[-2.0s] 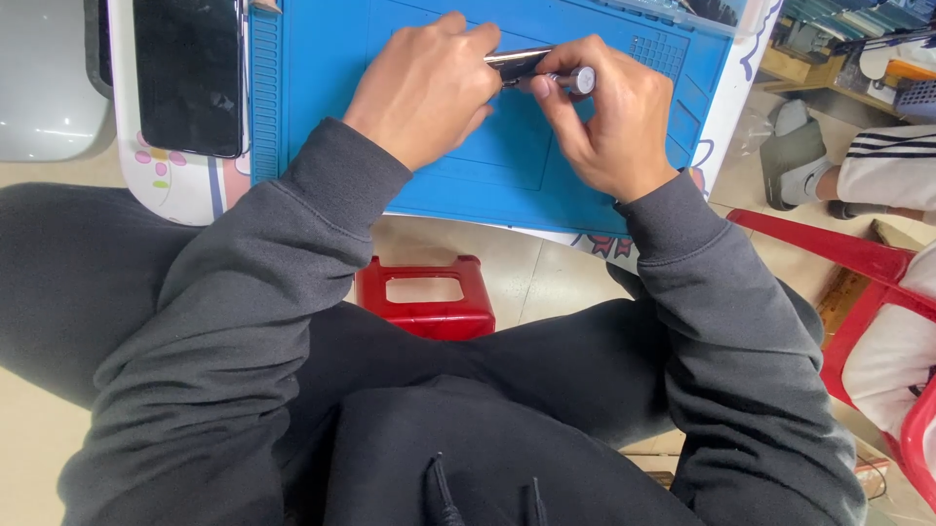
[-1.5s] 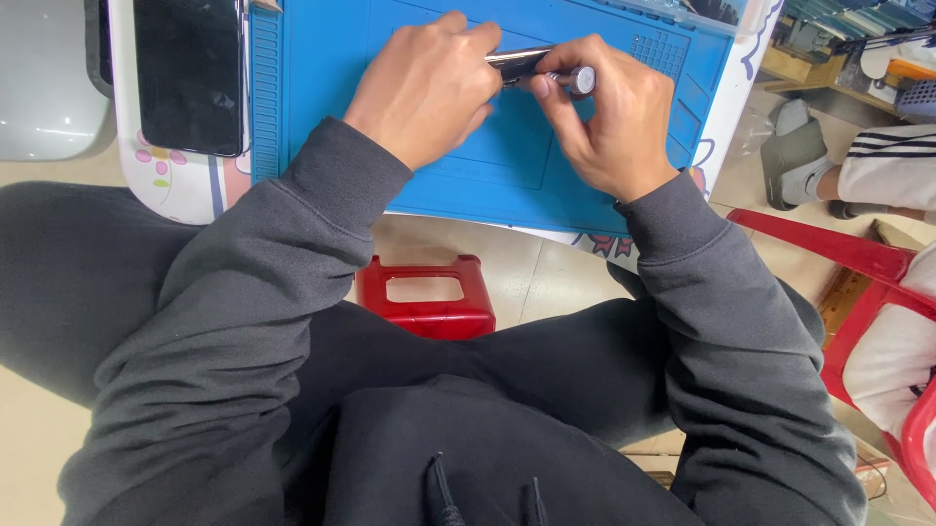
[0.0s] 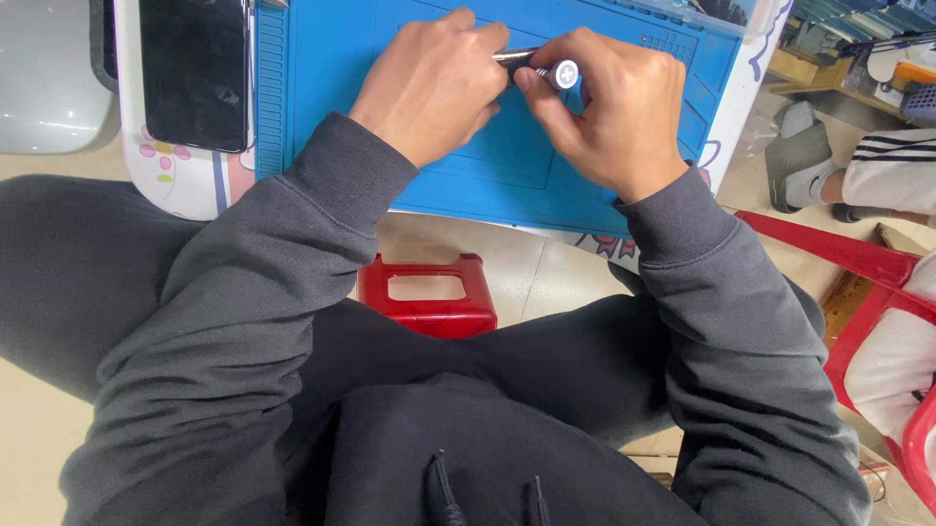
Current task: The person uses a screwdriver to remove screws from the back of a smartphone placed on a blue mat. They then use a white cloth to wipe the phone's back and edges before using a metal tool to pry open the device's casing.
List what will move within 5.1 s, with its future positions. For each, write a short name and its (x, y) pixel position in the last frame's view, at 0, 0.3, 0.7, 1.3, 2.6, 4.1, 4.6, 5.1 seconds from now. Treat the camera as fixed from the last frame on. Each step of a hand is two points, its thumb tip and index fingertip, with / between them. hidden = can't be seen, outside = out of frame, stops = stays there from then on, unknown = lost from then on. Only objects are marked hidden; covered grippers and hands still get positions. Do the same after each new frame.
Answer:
silver precision screwdriver: (548, 75) (547, 71) (552, 69) (559, 67) (585, 74) (571, 81) stops
left hand: (487, 83)/(473, 95) (483, 81)/(468, 100) (482, 70)/(474, 93) (477, 65)/(475, 90) (480, 71)/(481, 81) (482, 69)/(478, 94) (497, 73)/(478, 86) (492, 70)/(479, 89)
right hand: (525, 67)/(540, 72) (534, 63)/(540, 48) (547, 42)/(548, 57) (534, 34)/(538, 37) (566, 66)/(577, 71) (551, 71)/(562, 77) stops

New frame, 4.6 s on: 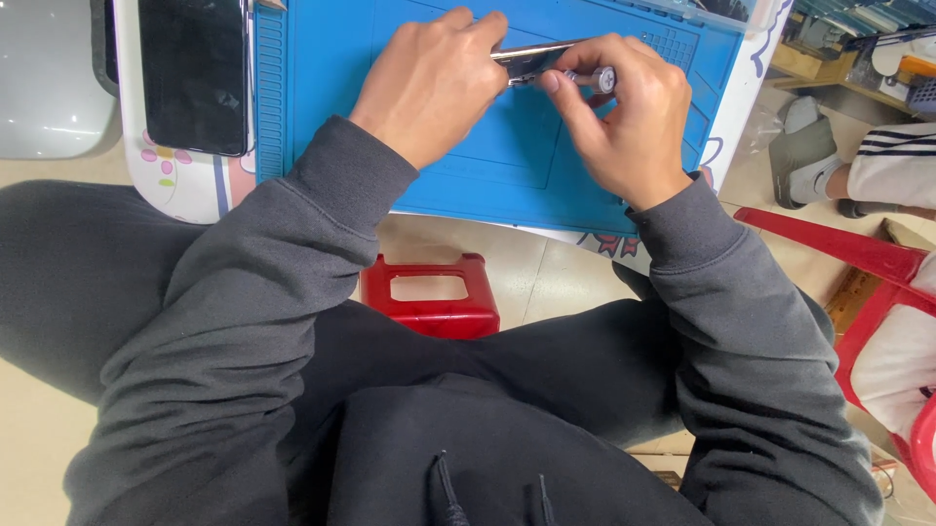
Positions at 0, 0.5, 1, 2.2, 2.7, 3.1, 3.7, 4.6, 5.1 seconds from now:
silver precision screwdriver: (572, 79) (574, 79) (578, 78) (577, 78) (566, 97) (563, 98) (565, 95) (561, 93) (556, 99)
left hand: (497, 72)/(478, 86) (493, 70)/(479, 88) (487, 68)/(479, 92) (486, 65)/(477, 91) (496, 103)/(483, 83) (475, 74)/(470, 92) (496, 93)/(477, 84) (499, 91)/(483, 82) (497, 78)/(481, 86)
right hand: (554, 70)/(563, 76) (551, 70)/(565, 76) (556, 67)/(568, 74) (554, 70)/(566, 75) (543, 87)/(555, 90) (538, 90)/(550, 90) (541, 85)/(554, 90) (539, 92)/(546, 86) (532, 94)/(542, 91)

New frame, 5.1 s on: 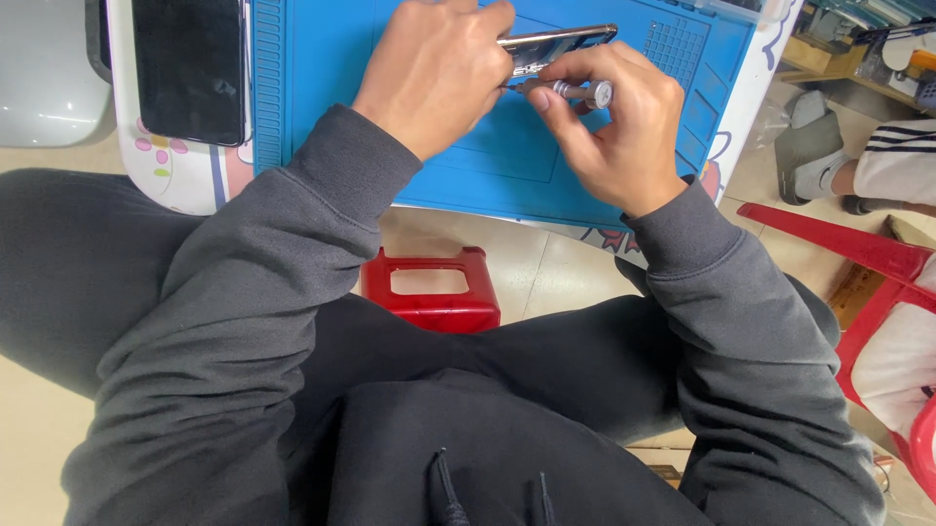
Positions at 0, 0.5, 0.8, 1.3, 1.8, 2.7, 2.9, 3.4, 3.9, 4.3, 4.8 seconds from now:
silver precision screwdriver: (563, 91) (562, 91) (562, 89) (563, 92) (583, 77) (569, 64) (568, 65) (565, 65) (563, 67) (560, 68) (554, 63)
left hand: (502, 68)/(485, 76) (505, 67)/(485, 76) (501, 61)/(485, 76) (504, 78)/(486, 76) (499, 72)/(482, 82) (482, 50)/(480, 83) (487, 53)/(481, 85) (497, 66)/(482, 82) (500, 70)/(478, 82) (498, 72)/(477, 81) (486, 41)/(470, 77)
right hand: (538, 85)/(548, 82) (538, 84)/(546, 84) (537, 83)/(547, 80) (537, 84)/(547, 81) (561, 67)/(567, 73) (547, 60)/(560, 59) (544, 61)/(557, 60) (543, 60)/(558, 62) (542, 63)/(556, 61) (538, 64)/(552, 61) (538, 53)/(551, 42)

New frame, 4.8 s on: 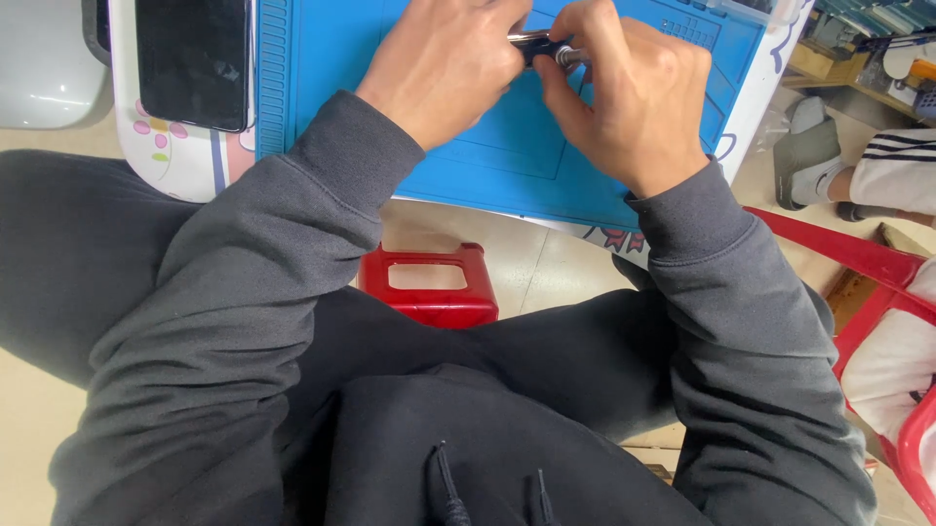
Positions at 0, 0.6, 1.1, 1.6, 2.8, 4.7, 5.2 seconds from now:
silver precision screwdriver: (566, 57) (565, 56) (580, 50) hidden hidden hidden (579, 43)
left hand: (495, 33)/(479, 69) (490, 32)/(485, 52) (489, 28)/(484, 58) (479, 23)/(493, 47) (520, 29)/(501, 41) (485, 31)/(489, 62) (491, 41)/(492, 67)
right hand: (550, 46)/(564, 35) (550, 42)/(562, 36) (572, 21)/(560, 26) (555, 3)/(573, 15) (562, 4)/(562, 6) unknown

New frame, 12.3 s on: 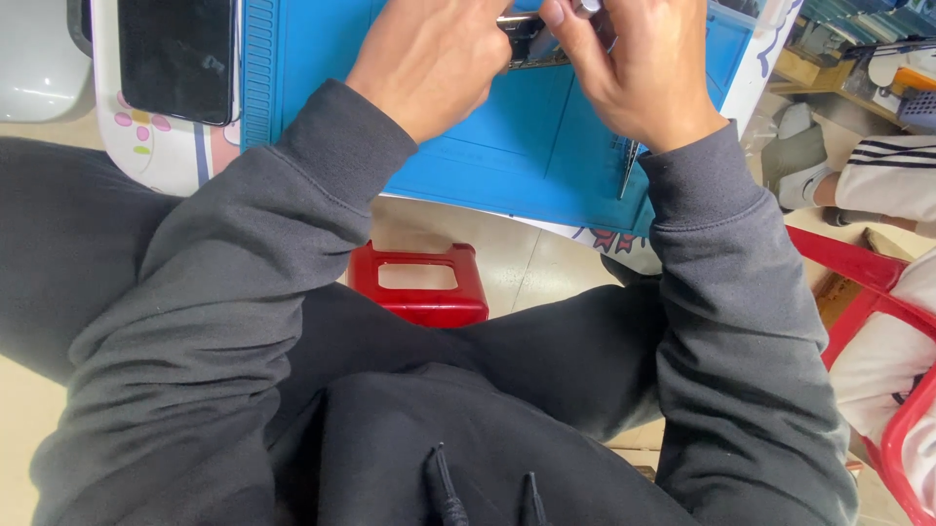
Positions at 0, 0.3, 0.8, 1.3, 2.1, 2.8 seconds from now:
left hand: (483, 35)/(478, 60) (474, 27)/(473, 59) (481, 36)/(482, 55) (477, 30)/(479, 58) (472, 35)/(472, 62) (464, 31)/(465, 70)

